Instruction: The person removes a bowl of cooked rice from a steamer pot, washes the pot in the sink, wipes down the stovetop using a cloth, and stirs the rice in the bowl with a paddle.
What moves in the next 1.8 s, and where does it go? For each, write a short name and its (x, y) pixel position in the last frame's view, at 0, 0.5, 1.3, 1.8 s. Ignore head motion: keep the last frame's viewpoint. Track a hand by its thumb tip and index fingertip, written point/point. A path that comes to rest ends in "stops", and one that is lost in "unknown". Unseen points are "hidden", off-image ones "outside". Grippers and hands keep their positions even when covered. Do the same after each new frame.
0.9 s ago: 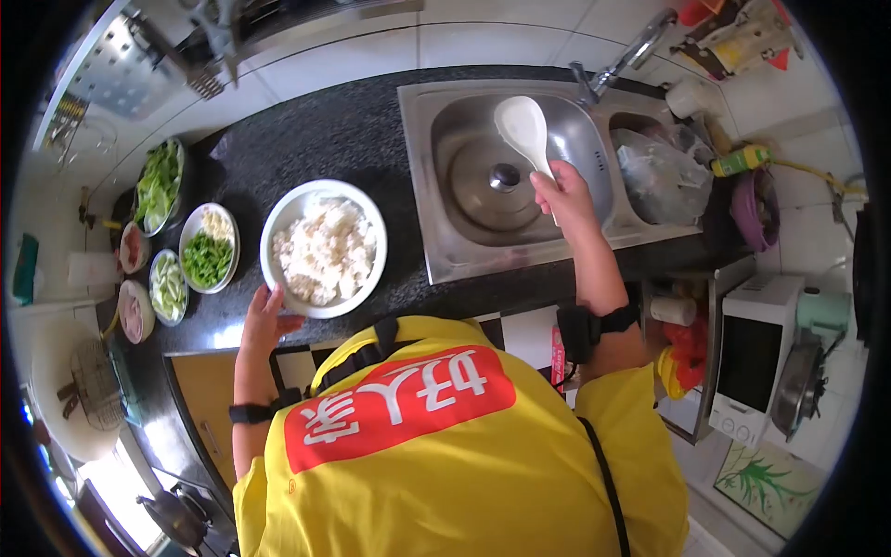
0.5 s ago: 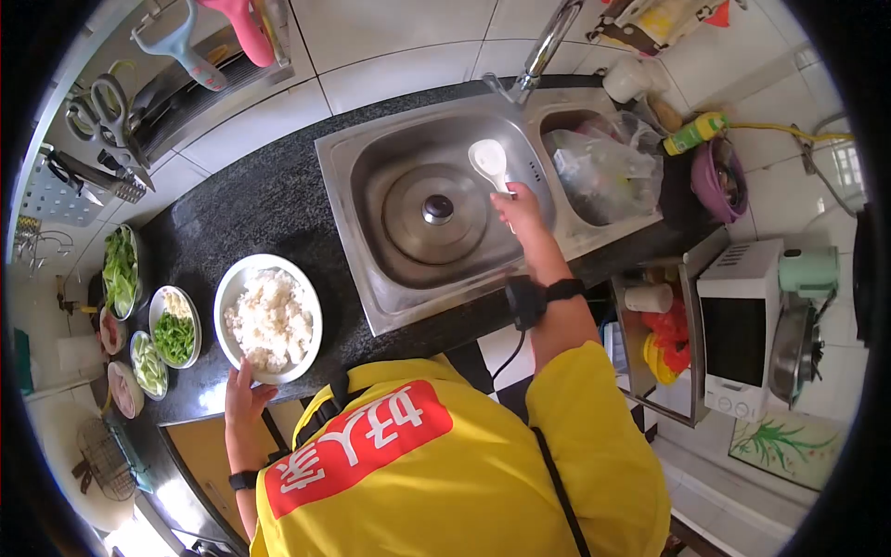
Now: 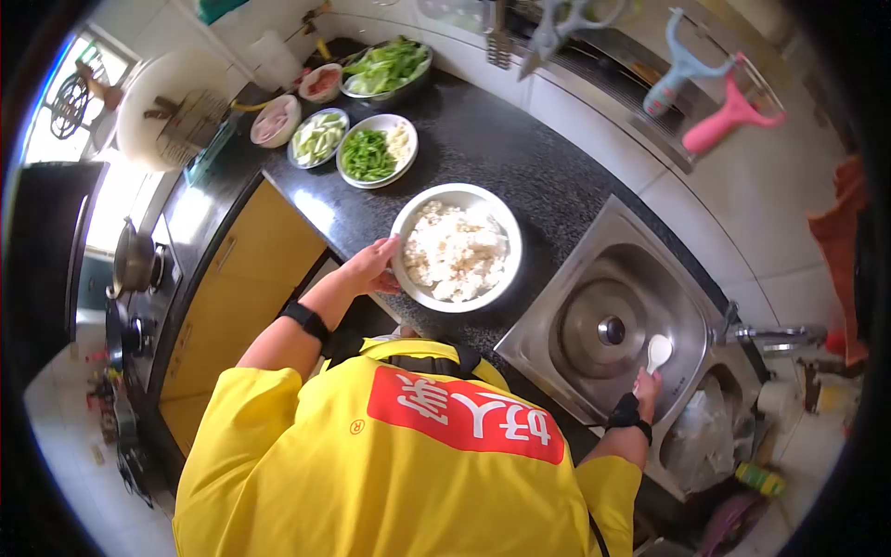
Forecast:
white plastic rice paddle: (657, 355) (663, 350) (623, 385) (607, 406)
left hand: (397, 236)/(401, 241) (408, 237)/(417, 241) stops
right hand: (640, 366)/(645, 366) (645, 368)/(651, 369) (589, 415)/(612, 409) (570, 442)/(595, 436)

